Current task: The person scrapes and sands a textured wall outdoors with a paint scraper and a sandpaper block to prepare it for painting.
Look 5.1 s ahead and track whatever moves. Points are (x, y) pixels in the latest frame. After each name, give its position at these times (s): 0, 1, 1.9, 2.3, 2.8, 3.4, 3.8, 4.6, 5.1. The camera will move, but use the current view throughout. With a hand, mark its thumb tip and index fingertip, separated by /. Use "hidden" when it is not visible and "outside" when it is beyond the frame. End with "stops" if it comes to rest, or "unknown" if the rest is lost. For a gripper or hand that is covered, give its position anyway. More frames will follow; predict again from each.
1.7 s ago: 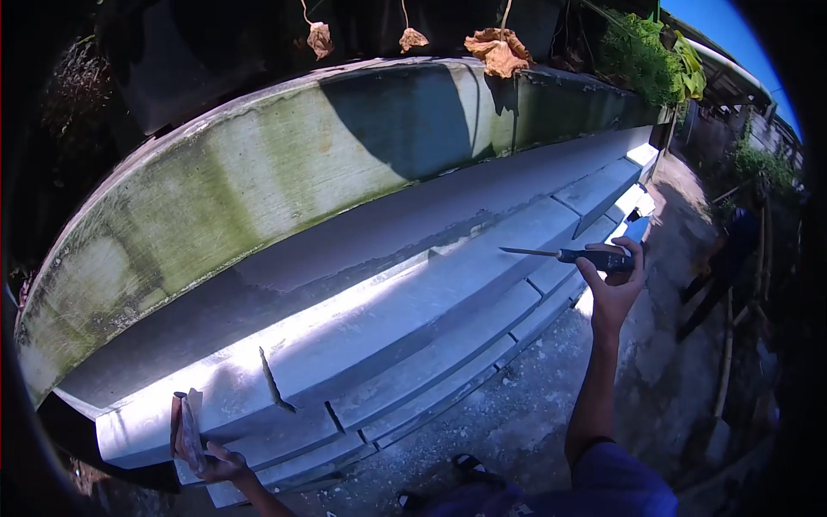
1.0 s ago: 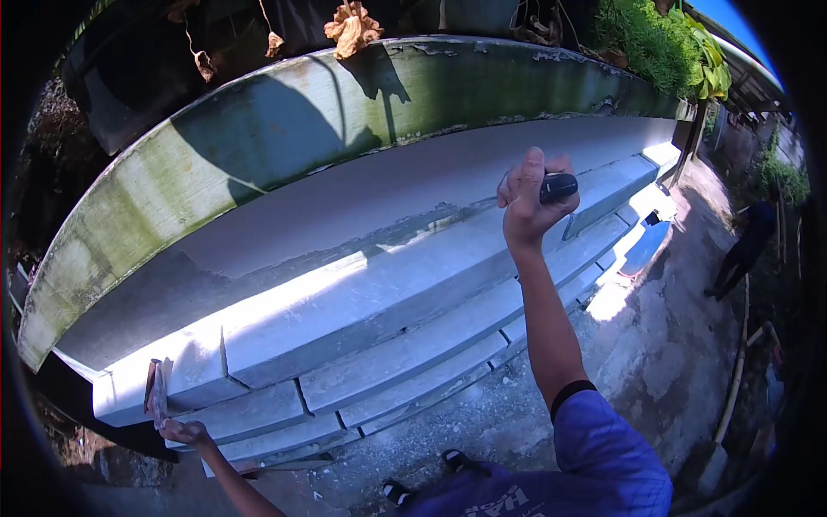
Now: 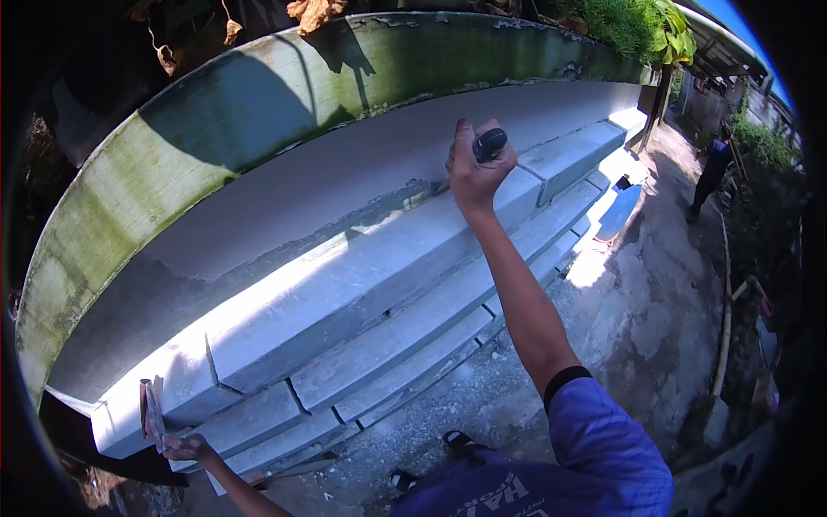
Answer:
black-handled paint scraper: (470, 158) (522, 165) (480, 149) (507, 134) (483, 149) (518, 212) (637, 233) (593, 239) (586, 288)
folded reddish sandpaper block: (152, 412) hidden (148, 413) (150, 413) (152, 412) (151, 411) (279, 489) (441, 225) (517, 280)
right hand: (459, 115)/(470, 144) (570, 139)/(522, 154) (510, 105)/(486, 131) (513, 99)/(512, 120) (467, 117)/(484, 146) (510, 202)/(524, 213) (668, 265)/(648, 253) (585, 232)/(593, 242) (582, 271)/(584, 280)

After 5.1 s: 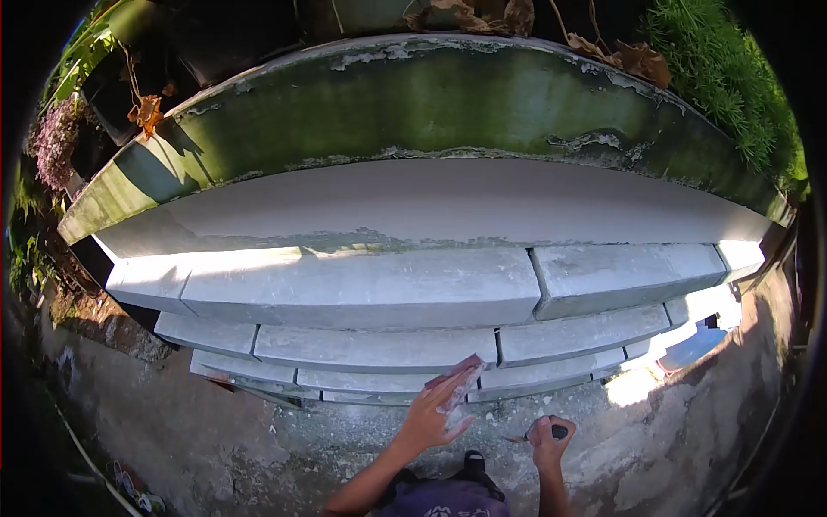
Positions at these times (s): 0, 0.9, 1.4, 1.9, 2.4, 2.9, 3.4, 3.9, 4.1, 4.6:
black-handled paint scraper: (538, 436) (460, 241) (462, 238) (462, 269) (500, 267) (514, 275) (488, 247) (474, 248) (512, 274) (493, 265)
folded reddish sandpaper block: (455, 381) (326, 422) (328, 421) (331, 422) (338, 420) (304, 378) (312, 289) stops
left hand: (473, 420)/(468, 376) (340, 450)/(335, 427) (350, 445)/(337, 413) (355, 439)/(344, 406) (360, 441)/(350, 408) (332, 401)/(311, 367) (336, 311)/(324, 285) stops
right hand: (547, 416)/(546, 425) (520, 200)/(481, 247) (505, 198)/(472, 242) (504, 261)/(478, 283) (472, 227)/(498, 281) (498, 230)/(506, 285) (469, 205)/(488, 254) (489, 206)/(495, 264) (521, 234)/(519, 286) (483, 228)/(490, 275)

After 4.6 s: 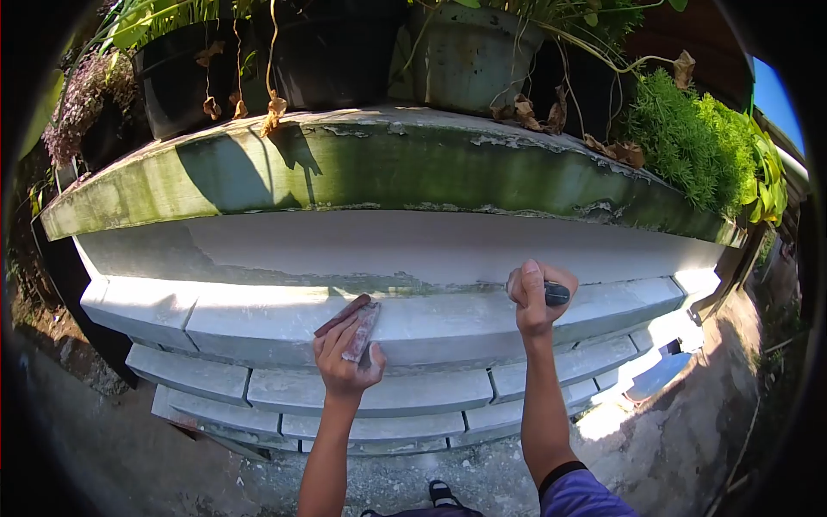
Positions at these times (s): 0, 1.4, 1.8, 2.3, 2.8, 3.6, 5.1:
black-handled paint scraper: (532, 292) (529, 350) (583, 407) (578, 453) (568, 469) (584, 395) (472, 270)
folded reddish sandpaper block: (351, 324) (356, 328) (359, 324) (507, 314) (558, 326) (381, 501) (317, 475)
left hand: (371, 343)/(361, 322) (382, 349)/(371, 324) (379, 343)/(362, 323) (550, 323)/(511, 309) (585, 352)/(567, 317) (411, 511)/(390, 493) (331, 502)/(324, 490)
right hand: (527, 265)/(529, 300) (518, 349)/(525, 366) (575, 418)/(580, 425) (566, 453)/(577, 458) (555, 469)/(563, 475) (638, 384)/(613, 372) (480, 227)/(491, 246)

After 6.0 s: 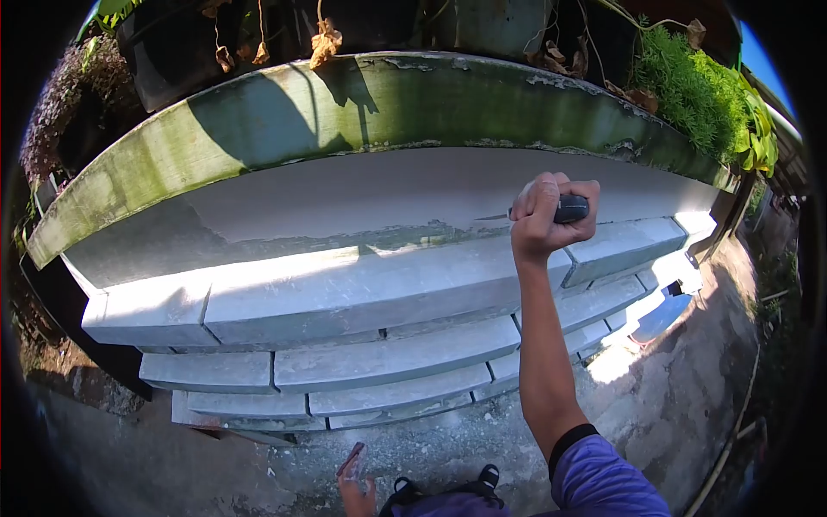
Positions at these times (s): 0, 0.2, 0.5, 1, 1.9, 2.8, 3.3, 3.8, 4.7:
black-handled paint scraper: (532, 212) (540, 215) (522, 206) (541, 255) (626, 377) (643, 344) (630, 337) (608, 345) (564, 384)
folded reddish sandpaper block: (351, 463) (350, 464) (346, 460) (351, 455) (431, 280) (518, 263) (581, 248) (563, 274) (296, 359)
left hand: (368, 487)/(352, 476) (369, 485)/(351, 476) (368, 477)/(346, 467) (372, 478)/(348, 468) (470, 307)/(444, 270) (547, 270)/(516, 256) (615, 264)/(586, 247) (590, 304)/(567, 269) (342, 375)/(299, 343)
right hand: (541, 168)/(550, 188) (558, 175)/(569, 197) (533, 162)/(543, 181) (537, 232)/(546, 238) (641, 397)/(643, 389) (662, 353)/(658, 351) (651, 342)/(646, 340) (629, 347)/(624, 347) (575, 395)/(582, 390)

